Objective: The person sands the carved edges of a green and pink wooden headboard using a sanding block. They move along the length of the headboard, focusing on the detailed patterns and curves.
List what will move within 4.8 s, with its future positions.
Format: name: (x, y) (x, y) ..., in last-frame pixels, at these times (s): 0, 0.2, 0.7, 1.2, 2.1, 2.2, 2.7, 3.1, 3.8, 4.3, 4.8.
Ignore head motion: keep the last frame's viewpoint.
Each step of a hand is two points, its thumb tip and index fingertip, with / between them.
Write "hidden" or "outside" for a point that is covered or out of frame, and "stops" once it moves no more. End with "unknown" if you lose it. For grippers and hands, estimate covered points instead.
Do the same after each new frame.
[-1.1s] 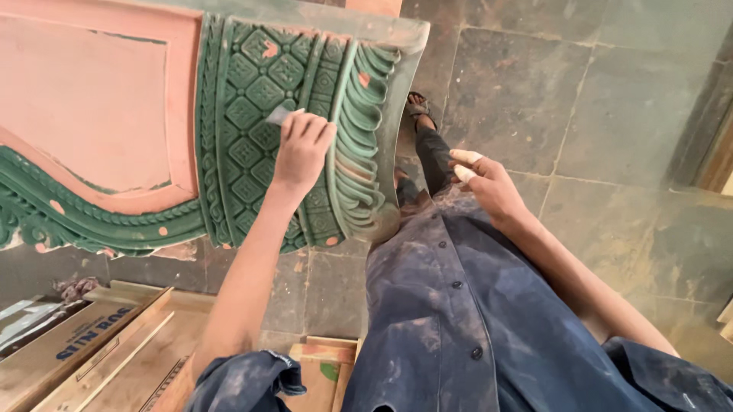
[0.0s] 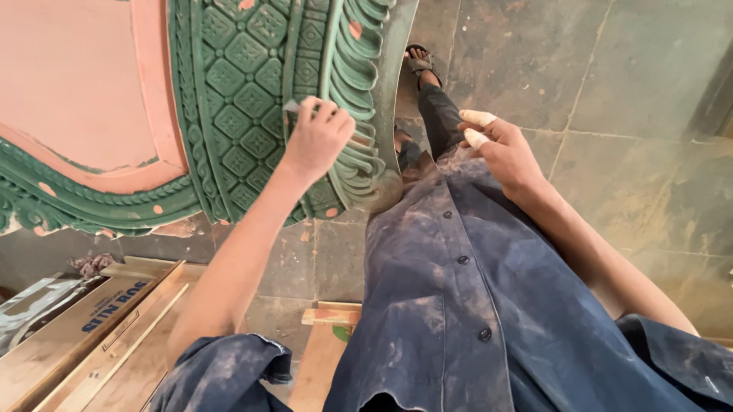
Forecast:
small grey sandpaper piece: (293, 108) (318, 122) (302, 113) (328, 143) (298, 127) (313, 143) (304, 155) (301, 142) (301, 156) (334, 151) (340, 65)
left hand: (356, 139)/(359, 133) (358, 142)/(361, 135) (350, 140)/(352, 132) (370, 159)/(371, 146) (352, 150)/(353, 140) (357, 147)/(357, 140) (358, 162)/(358, 150) (363, 160)/(364, 148) (359, 173)/(360, 162) (377, 161)/(375, 151) (343, 53)/(342, 50)
right hand: (470, 134)/(462, 114) (475, 132)/(466, 113) (470, 133)/(462, 112) (473, 132)/(466, 112) (476, 131)/(468, 110) (477, 127)/(469, 108) (477, 125)/(468, 105) (466, 123)/(458, 101) (467, 133)/(459, 111) (469, 105)/(461, 86) (401, 19)/(387, 12)

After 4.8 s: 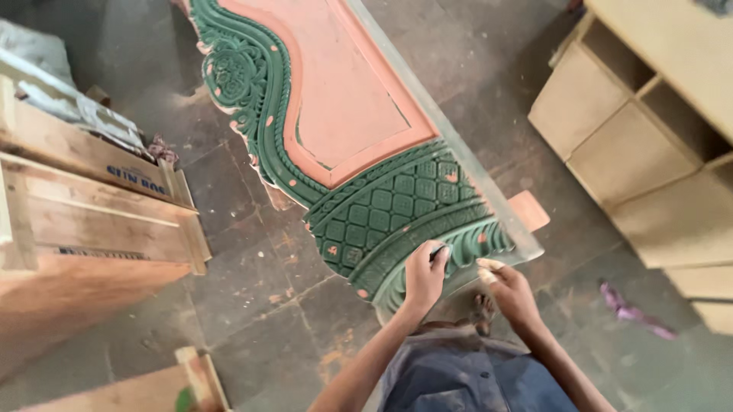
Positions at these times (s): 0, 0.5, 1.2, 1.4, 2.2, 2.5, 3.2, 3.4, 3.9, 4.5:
small grey sandpaper piece: (436, 253) (491, 247) (483, 286) (475, 295) (474, 250) (465, 271) (482, 256) hidden hidden hidden
left hand: (444, 251)/(445, 250) (441, 245)/(455, 235) (468, 267)/(469, 263) (460, 279)/(458, 276) (485, 256)/(465, 249) (494, 270)/(475, 270) (480, 252)/(482, 256) (468, 236)/(465, 247) (465, 229)/(459, 233) (458, 238)/(456, 234)
right hand: (483, 273)/(479, 262) (511, 254)/(499, 253) (486, 275)/(476, 272) (475, 285)/(467, 281) (487, 198)/(467, 195) (486, 223)/(470, 229) (485, 231)/(465, 220) (487, 199)/(471, 187) (505, 210)/(496, 188) (488, 227)/(489, 200)

